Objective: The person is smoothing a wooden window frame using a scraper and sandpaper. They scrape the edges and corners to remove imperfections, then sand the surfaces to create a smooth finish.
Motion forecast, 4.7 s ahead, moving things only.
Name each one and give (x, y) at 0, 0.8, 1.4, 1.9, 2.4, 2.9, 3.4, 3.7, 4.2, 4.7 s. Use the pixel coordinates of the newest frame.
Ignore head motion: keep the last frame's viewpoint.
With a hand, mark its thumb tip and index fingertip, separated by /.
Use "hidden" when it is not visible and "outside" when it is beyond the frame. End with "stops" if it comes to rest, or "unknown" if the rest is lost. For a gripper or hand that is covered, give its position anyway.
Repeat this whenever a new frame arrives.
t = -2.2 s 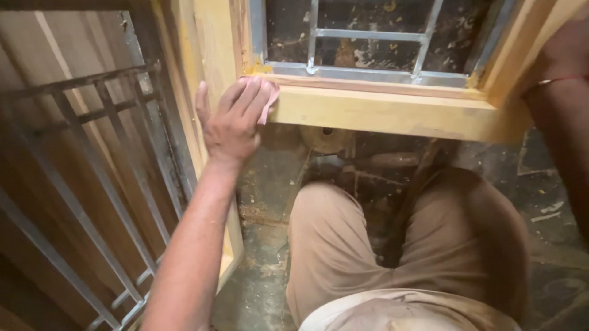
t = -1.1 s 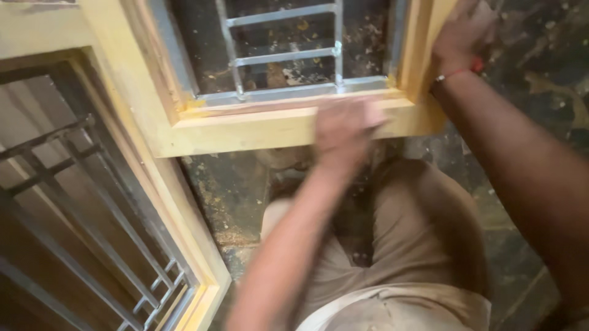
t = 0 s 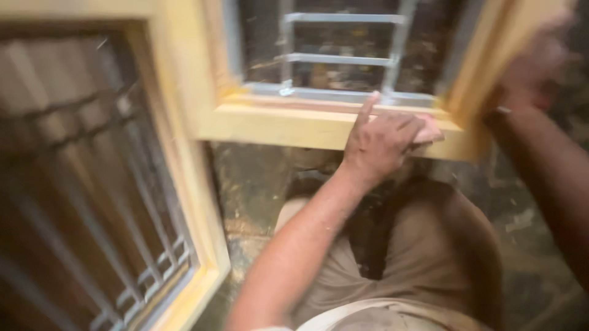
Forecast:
pink-backed sandpaper piece: (425, 129) (360, 139) (234, 57) (228, 80) outside outside (222, 68) outside outside outside
left hand: (396, 124)/(398, 119) (341, 150)/(340, 127) (178, 87)/(180, 80) (183, 94)/(187, 90) (183, 95)/(187, 91) (184, 96)/(188, 94) (187, 95)/(189, 91) (186, 93)/(189, 91) (185, 97)/(187, 93) (186, 99)/(190, 96)
right hand: (549, 23)/(522, 32) (362, 145)/(363, 126) (233, 72)/(236, 56) (216, 67)/(227, 46) (204, 9)/outside outside (220, 58)/(228, 22) outside outside outside

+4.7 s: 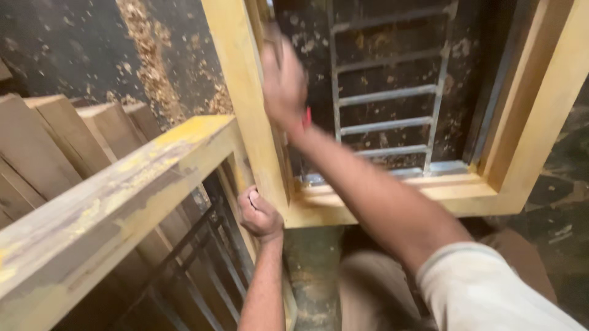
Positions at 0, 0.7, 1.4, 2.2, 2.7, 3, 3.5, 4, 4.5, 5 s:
pink-backed sandpaper piece: (272, 39) (252, 29) (254, 41) (263, 34) (268, 29) (261, 21) (268, 46) (283, 147) (302, 198) (316, 195)
left hand: (253, 192)/(254, 186) (253, 191)/(253, 186) (252, 191)/(252, 186) (256, 188)/(255, 183) (254, 188)/(255, 183) (253, 190)/(254, 185) (255, 188)/(255, 184) (260, 183)/(258, 181) (256, 178)/(255, 177) (257, 176)/(255, 175)
right hand: (265, 42)/(264, 30) (246, 53)/(252, 25) (255, 80)/(263, 51) (253, 62)/(256, 39) (250, 11)/(250, 11) (253, 37)/(255, 29) (267, 81)/(273, 63) (274, 174)/(279, 156) (321, 196)/(301, 190) (333, 200)/(320, 191)

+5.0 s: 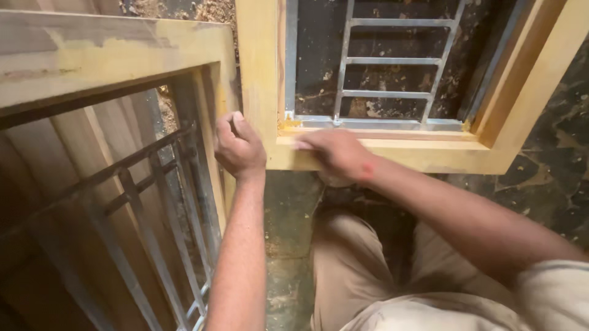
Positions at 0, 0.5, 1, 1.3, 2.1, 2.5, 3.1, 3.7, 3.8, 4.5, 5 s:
pink-backed sandpaper piece: (302, 143) (309, 142) (306, 141) (408, 160) hidden hidden hidden hidden hidden hidden hidden
wooden-handled metal scraper: hidden hidden hidden hidden (356, 189) (393, 192) (340, 135) (326, 127) (344, 62) (301, 142) (285, 135)
left hand: (237, 113)/(235, 114) (239, 119)/(239, 118) (236, 121)/(237, 122) (232, 122)/(233, 124) (233, 118)/(215, 120) (267, 184)/(258, 184) (233, 83)/(227, 79) (238, 93)/(234, 90) (237, 94)/(230, 92) (304, 152)/(291, 144) (283, 126)/(260, 127)
right hand: (320, 151)/(307, 140) (305, 151)/(297, 136) (308, 149)/(302, 138) (392, 169)/(386, 153) (384, 210)/(374, 198) (405, 207)/(407, 189) (356, 147)/(334, 131) (337, 121)/(324, 103) (348, 99)/(338, 78) (378, 138)/(381, 118) (380, 140)/(391, 123)

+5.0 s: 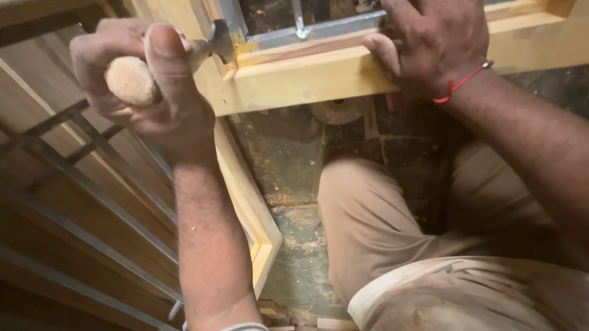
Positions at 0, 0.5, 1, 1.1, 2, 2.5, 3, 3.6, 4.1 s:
wooden-handled metal scraper: (187, 55) (213, 72) (203, 53) (205, 56) (183, 59) (302, 201) (318, 187) (292, 164) (288, 152)
left hand: (164, 39)/(150, 51) (201, 72)/(186, 80) (178, 59)/(160, 65) (181, 51)/(162, 62) (103, 98)/(99, 94) (207, 225)/(222, 220) (250, 180)/(261, 172) (251, 173)/(253, 170) (247, 140)/(217, 138)
right hand: (379, 42)/(393, 10) (383, 41)/(396, 15) (367, 49)/(392, 18) (368, 48)/(392, 18) (369, 56)/(396, 17) (379, 136)/(368, 92) (416, 153)/(423, 121) (440, 126)/(430, 116) (490, 62)/(486, 66)

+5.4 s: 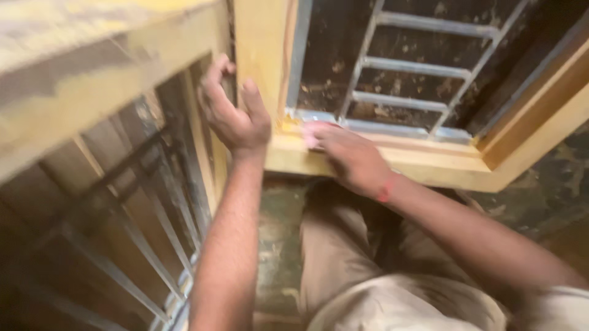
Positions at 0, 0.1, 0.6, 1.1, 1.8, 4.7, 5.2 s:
pink-backed sandpaper piece: (315, 134) (280, 142) (399, 150) (419, 140) (434, 161) (404, 164) (497, 154)
left hand: (248, 81)/(223, 62) (243, 83)/(219, 62) (237, 79)/(205, 58) (403, 156)/(411, 148) (440, 172)/(443, 157) (414, 176)/(402, 158) (393, 142)/(369, 118)
right hand: (315, 157)/(293, 138) (310, 155)/(289, 140) (411, 169)/(401, 155) (578, 73)/(574, 63) (584, 38)/(587, 48) outside (502, 157)/(501, 148)

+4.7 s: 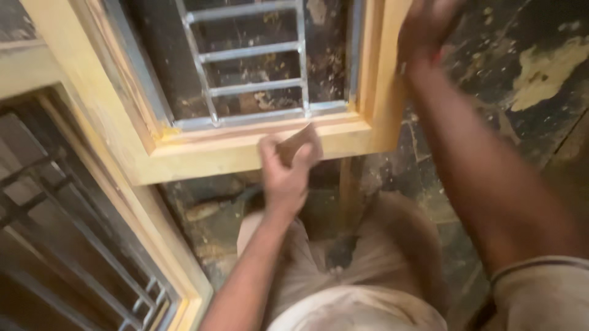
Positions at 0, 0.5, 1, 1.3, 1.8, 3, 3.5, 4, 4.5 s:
pink-backed sandpaper piece: (299, 145) (377, 110) outside (383, 51) (379, 36) (376, 122) (391, 35) hidden hidden
left hand: (309, 153)/(300, 141) (280, 127)/(254, 111) (227, 100)/(206, 97) (232, 109)/(210, 104) (225, 113)/(211, 108) (230, 114)/(211, 108) (233, 112)/(210, 106) (228, 108)/(204, 99) (231, 100)/(213, 105)
right hand: outside (383, 112)/(375, 102) (400, 10)/(387, 6) (399, 55)/(390, 55) (424, 77)/(392, 80) (406, 120)/(394, 120) (419, 48)/(409, 57) (433, 119)/(404, 117) (450, 102)/(421, 97)

